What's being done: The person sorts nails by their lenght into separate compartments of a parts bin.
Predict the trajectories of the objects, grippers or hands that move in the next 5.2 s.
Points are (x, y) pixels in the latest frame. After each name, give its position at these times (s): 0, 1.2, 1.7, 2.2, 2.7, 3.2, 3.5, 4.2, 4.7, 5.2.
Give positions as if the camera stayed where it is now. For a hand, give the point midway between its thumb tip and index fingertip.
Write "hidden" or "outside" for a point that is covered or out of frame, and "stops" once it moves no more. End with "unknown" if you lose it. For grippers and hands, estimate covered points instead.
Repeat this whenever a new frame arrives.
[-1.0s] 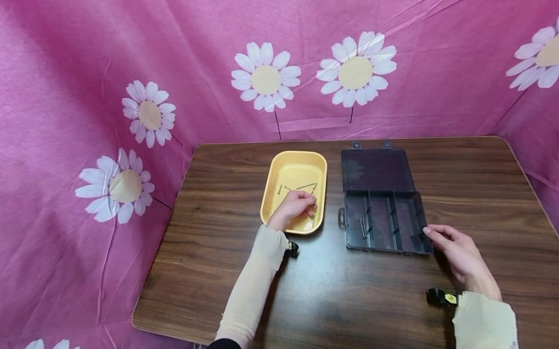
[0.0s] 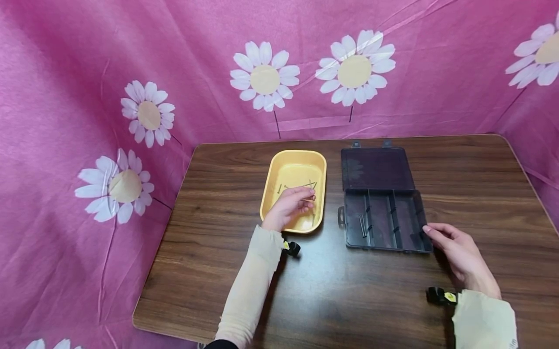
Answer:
long metal nail: (312, 189) (320, 189) (328, 191) (335, 193) (345, 196) (352, 201) (353, 204) (353, 208) (354, 215) (355, 223)
left hand: (321, 194) (330, 194) (337, 196) (345, 199) (354, 203) (362, 209) (362, 210) (361, 212) (361, 214) (360, 219)

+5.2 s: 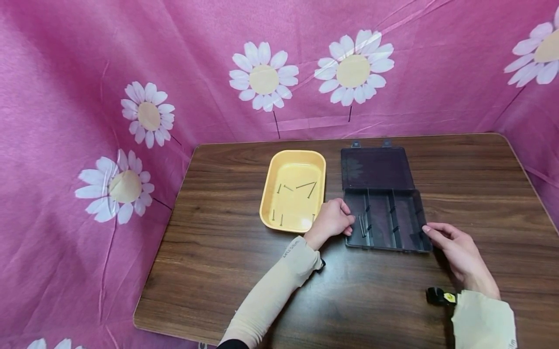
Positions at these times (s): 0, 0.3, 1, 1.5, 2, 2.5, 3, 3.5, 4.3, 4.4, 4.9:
left hand: (359, 218) (359, 219) (361, 216) (357, 207) (323, 182) (304, 180) (310, 185) (318, 190) (315, 196) (315, 198) (314, 202)

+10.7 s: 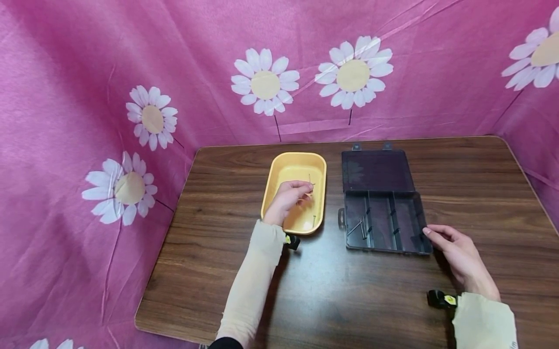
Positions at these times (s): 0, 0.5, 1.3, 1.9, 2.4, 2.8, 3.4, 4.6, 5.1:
long metal nail: (310, 184) (310, 183) (315, 180) (319, 177) (327, 181) (331, 182) (340, 184) (351, 192) (354, 195)
left hand: (320, 188) (320, 186) (324, 181) (330, 182) (337, 185) (341, 188) (351, 191) (361, 198) (363, 201)

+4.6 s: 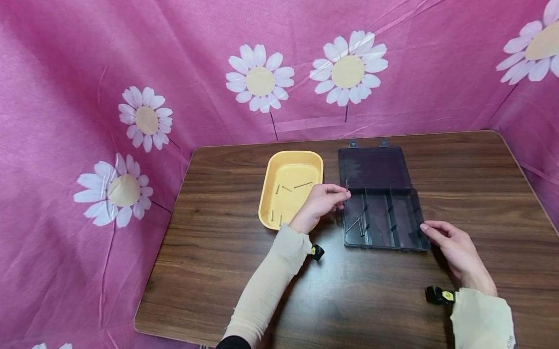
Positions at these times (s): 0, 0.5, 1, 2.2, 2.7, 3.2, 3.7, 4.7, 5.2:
long metal nail: (348, 189) (350, 193) (352, 196) (352, 200) (356, 212) stops
left hand: (358, 195) (360, 198) (362, 202) (361, 205) (359, 204) (359, 202) (351, 199) (306, 188) (303, 173)

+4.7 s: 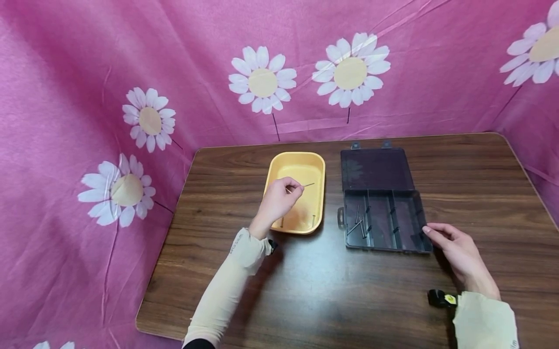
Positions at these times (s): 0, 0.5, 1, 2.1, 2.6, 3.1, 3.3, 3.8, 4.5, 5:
left hand: (308, 189) (305, 174) (311, 169) (306, 184) (309, 188) (312, 192) (313, 193) (313, 193) (312, 191) (312, 187)

